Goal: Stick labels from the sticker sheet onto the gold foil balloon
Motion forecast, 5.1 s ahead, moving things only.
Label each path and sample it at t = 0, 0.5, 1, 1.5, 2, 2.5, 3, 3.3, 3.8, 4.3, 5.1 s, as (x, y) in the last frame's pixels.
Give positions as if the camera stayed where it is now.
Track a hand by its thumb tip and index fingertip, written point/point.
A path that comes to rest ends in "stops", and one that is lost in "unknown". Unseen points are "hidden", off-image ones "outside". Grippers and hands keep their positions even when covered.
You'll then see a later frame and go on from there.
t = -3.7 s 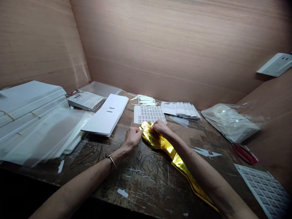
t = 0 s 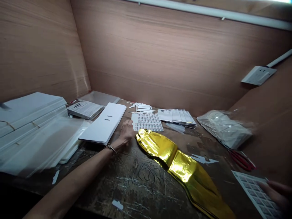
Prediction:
gold foil balloon: (177, 162) (177, 162) (177, 162) (177, 162) (177, 162) (177, 162) (177, 162) (177, 162) (171, 162) (172, 163) (172, 164)
small label sticker: hidden hidden hidden hidden hidden (141, 115) (145, 125) (146, 129) (145, 131) hidden hidden
left hand: (133, 126)/(134, 126) (135, 133)/(139, 127) (136, 134)/(138, 127) (136, 133)/(139, 126) (135, 133)/(138, 127) (134, 123)/(135, 120) (146, 127)/(146, 126) (147, 130)/(144, 132) (145, 134)/(143, 136) (134, 134)/(134, 138) (143, 141)/(144, 143)

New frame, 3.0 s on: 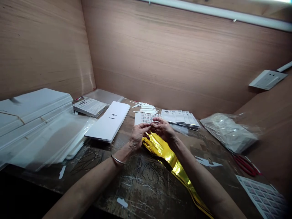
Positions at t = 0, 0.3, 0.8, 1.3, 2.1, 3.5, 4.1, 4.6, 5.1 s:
gold foil balloon: (174, 163) (174, 163) (172, 162) (174, 163) (174, 165) (178, 160) (186, 168) hidden hidden
small label sticker: (151, 125) (152, 128) (150, 131) hidden hidden hidden hidden hidden hidden
left hand: (152, 126)/(152, 125) (152, 130)/(150, 132) (151, 133)/(148, 135) (139, 133)/(139, 137) (148, 141)/(149, 142) unknown
right hand: (153, 125)/(155, 120) (155, 130)/(155, 124) (153, 133)/(154, 134) (154, 135)/(154, 137) (152, 136)/(152, 137) (150, 138)/(154, 136) (203, 166)/(207, 177) (203, 152)/(199, 149) (143, 127)/(141, 129)

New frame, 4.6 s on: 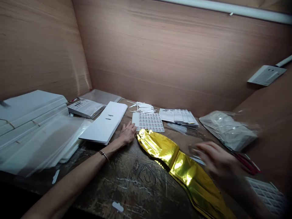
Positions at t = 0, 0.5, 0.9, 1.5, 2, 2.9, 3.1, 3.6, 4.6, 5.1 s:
gold foil balloon: (177, 161) (177, 161) (177, 161) (177, 161) (177, 161) (172, 163) stops
small label sticker: hidden hidden hidden hidden (141, 120) (147, 135) hidden hidden hidden hidden
left hand: (136, 131)/(137, 130) (135, 133)/(139, 129) (135, 133)/(139, 129) (135, 133)/(138, 129) (135, 133)/(138, 130) (147, 140)/(145, 142) (149, 141)/(146, 144) (137, 135)/(136, 142) (148, 148)/(147, 148) (147, 144)/(146, 144)
right hand: (200, 153)/(196, 149) (140, 127)/(139, 130) (140, 127)/(138, 127) (138, 127)/(137, 125) (141, 121)/(143, 119) (150, 136)/(151, 138) (149, 140)/(150, 141) (149, 136)/(150, 137) (148, 138)/(149, 138) (146, 139)/(152, 136)

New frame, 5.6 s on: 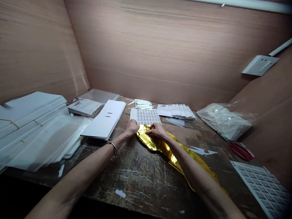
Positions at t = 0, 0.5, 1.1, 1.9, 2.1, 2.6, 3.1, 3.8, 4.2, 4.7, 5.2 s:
gold foil balloon: (172, 158) (173, 158) (183, 156) hidden hidden hidden hidden hidden hidden hidden hidden
sticker label sheet: (146, 116) (146, 116) (146, 116) (146, 116) (146, 116) (137, 118) (142, 119) (142, 119) (142, 119) (140, 120) (141, 118)
small label sticker: hidden hidden hidden hidden hidden hidden hidden hidden hidden (133, 109) (146, 118)
left hand: (139, 127)/(137, 127) (139, 127)/(139, 127) (155, 119)/(152, 123) (134, 124)/(136, 124) (138, 122)/(139, 121) (137, 121)/(136, 119) (140, 123)/(141, 120) (140, 122)/(141, 119) (140, 123)/(141, 119) (140, 123)/(141, 120) (146, 117)/(145, 120)
right hand: (147, 132)/(151, 129) (146, 132)/(150, 131) (155, 129)/(154, 133) unknown

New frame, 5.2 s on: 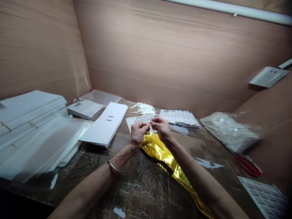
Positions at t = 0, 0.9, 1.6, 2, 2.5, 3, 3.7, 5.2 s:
gold foil balloon: (173, 165) (172, 161) (171, 161) (171, 161) (172, 163) (173, 163) (181, 159) hidden
left hand: (150, 125)/(150, 128) (137, 128)/(137, 135) (139, 139)/(138, 146) (140, 140)/(139, 148) (152, 153)/(149, 151) (144, 137)/(140, 136) (150, 134)/(148, 132) (133, 127)/(133, 128)
right hand: (151, 121)/(153, 122) (153, 138)/(153, 138) (152, 140)/(152, 140) (150, 139)/(151, 139) (148, 139)/(151, 138) (147, 137)/(153, 137) (146, 146)/(150, 141) (225, 151)/(224, 153)

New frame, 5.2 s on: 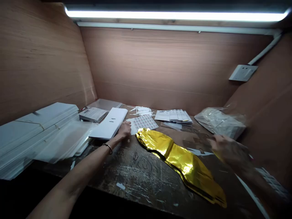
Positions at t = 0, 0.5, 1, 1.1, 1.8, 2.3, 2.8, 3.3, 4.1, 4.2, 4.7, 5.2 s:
gold foil balloon: (173, 155) (173, 155) (173, 155) (173, 155) (173, 155) (173, 155) (166, 151) (166, 155) (167, 156) (167, 156) (169, 157) (172, 157)
small label sticker: hidden hidden hidden hidden hidden (144, 119) (143, 128) hidden hidden hidden hidden hidden
left hand: (131, 126)/(132, 127) (135, 128)/(136, 128) (136, 128)/(137, 125) (136, 128)/(137, 125) (136, 128)/(137, 125) (134, 123)/(134, 122) (144, 129)/(142, 132) (141, 128)/(140, 134) (139, 133)/(138, 140) (140, 134)/(140, 139) (145, 140)/(144, 140) (138, 129)/(138, 129)
right hand: (201, 135)/(202, 137) (139, 121)/(136, 121) (138, 122)/(136, 122) (138, 122)/(136, 122) (137, 122)/(135, 120) (143, 119)/(146, 118) (144, 127)/(147, 126) (144, 131)/(145, 132) (145, 134)/(147, 135) (145, 134)/(147, 135) (144, 135)/(150, 132) (146, 134)/(149, 133)

